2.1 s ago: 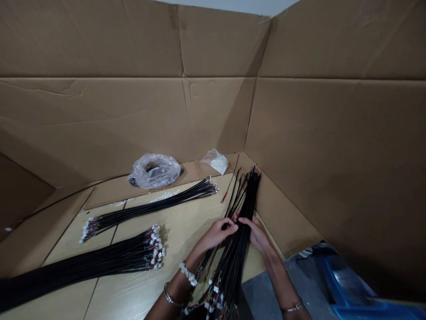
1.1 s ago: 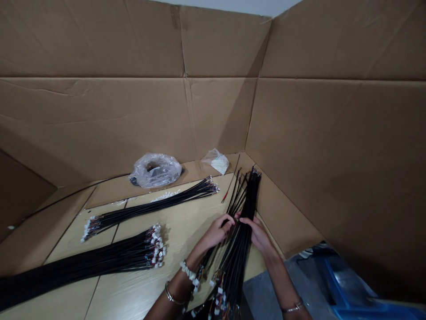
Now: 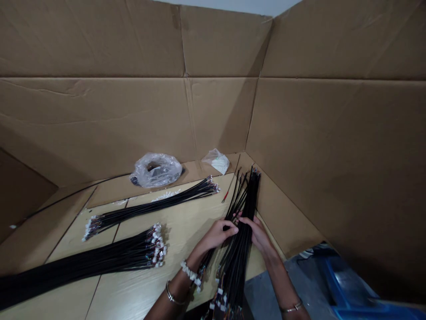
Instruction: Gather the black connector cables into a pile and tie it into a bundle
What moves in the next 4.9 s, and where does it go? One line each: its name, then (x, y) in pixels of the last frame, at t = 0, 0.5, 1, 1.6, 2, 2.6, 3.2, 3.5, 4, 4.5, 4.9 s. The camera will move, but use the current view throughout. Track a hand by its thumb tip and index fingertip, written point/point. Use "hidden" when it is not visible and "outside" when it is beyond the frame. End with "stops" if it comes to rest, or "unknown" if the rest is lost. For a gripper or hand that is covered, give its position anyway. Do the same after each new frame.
left hand: (240, 229)/(237, 234) (237, 225)/(237, 221) (241, 231)/(236, 231) (235, 225)/(236, 222) (236, 229)/(237, 228) (237, 234)/(237, 236) (235, 236)/(240, 236) (238, 237)/(242, 237) (236, 236)/(237, 235) (235, 230)/(231, 236) (234, 229)/(239, 234)

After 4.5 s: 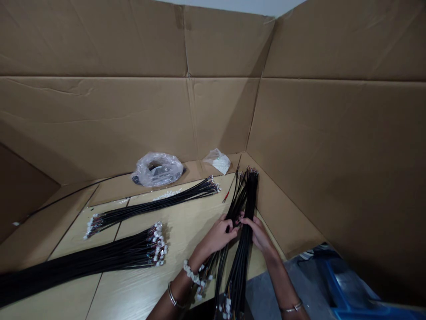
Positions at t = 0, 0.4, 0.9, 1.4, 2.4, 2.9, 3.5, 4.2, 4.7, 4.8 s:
left hand: (236, 230)/(232, 235) (235, 229)/(240, 234) (243, 233)/(239, 235) (238, 226)/(234, 230) (234, 234)/(236, 220) (241, 232)/(240, 235) (235, 232)/(240, 234) (238, 234)/(240, 229) (234, 235)/(240, 232) (235, 233)/(240, 235)

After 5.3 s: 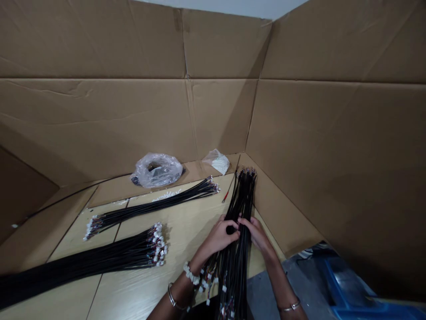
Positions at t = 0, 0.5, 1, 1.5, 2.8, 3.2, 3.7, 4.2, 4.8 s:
left hand: (237, 233)/(241, 232) (233, 238)/(234, 223) (239, 236)/(241, 234) (236, 239)/(237, 233) (235, 237)/(239, 231) (242, 236)/(240, 232) (236, 233)/(242, 235) (240, 237)/(242, 234) (237, 238)/(240, 223)

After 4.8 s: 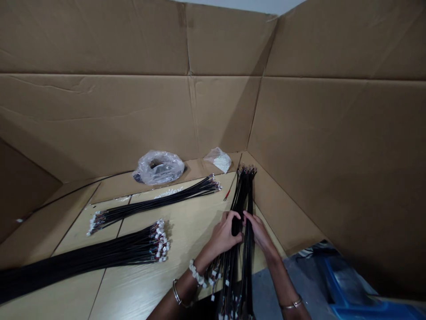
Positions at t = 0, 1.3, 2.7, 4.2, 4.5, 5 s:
left hand: (239, 236)/(241, 221) (239, 232)/(244, 233) (239, 233)/(243, 226) (237, 234)/(241, 229) stops
right hand: (242, 211)/(245, 221) (244, 209)/(246, 223) (241, 210)/(239, 215) (241, 211)/(241, 217) (240, 212)/(239, 213) (241, 211)/(241, 217)

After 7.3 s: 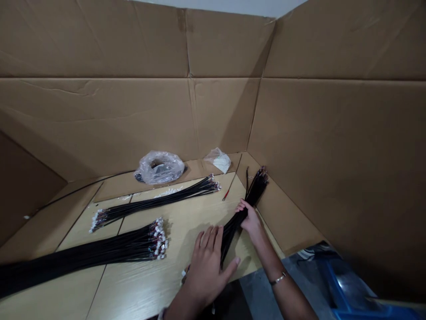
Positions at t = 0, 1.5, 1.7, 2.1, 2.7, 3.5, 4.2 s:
bunch of black cables with white connectors: (231, 228) (234, 235) (230, 241) (224, 247) (221, 246) (220, 228) (227, 210)
left hand: (233, 258)/(223, 228) (173, 280)/(173, 258) (131, 283)/(149, 267) (130, 272)/(154, 259) (136, 271)/(158, 264) (200, 244)/(207, 236) (226, 219)/(227, 211)
right hand: (237, 199)/(244, 205) (263, 195)/(270, 203) (263, 200)/(270, 208) (260, 210)/(268, 215) (251, 213)/(259, 216) (240, 189)/(248, 191) (233, 183)/(240, 182)

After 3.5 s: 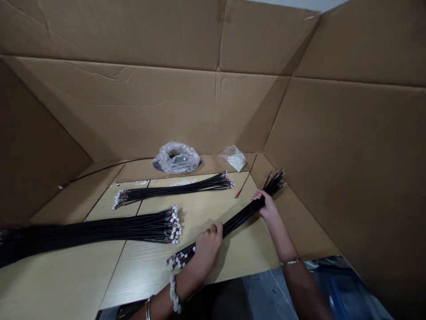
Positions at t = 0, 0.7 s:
bunch of black cables with white connectors: (232, 224) (239, 208)
left hand: (212, 236)/(218, 230) (238, 216)/(238, 209)
right hand: (254, 189)/(262, 192) (247, 182)/(254, 182)

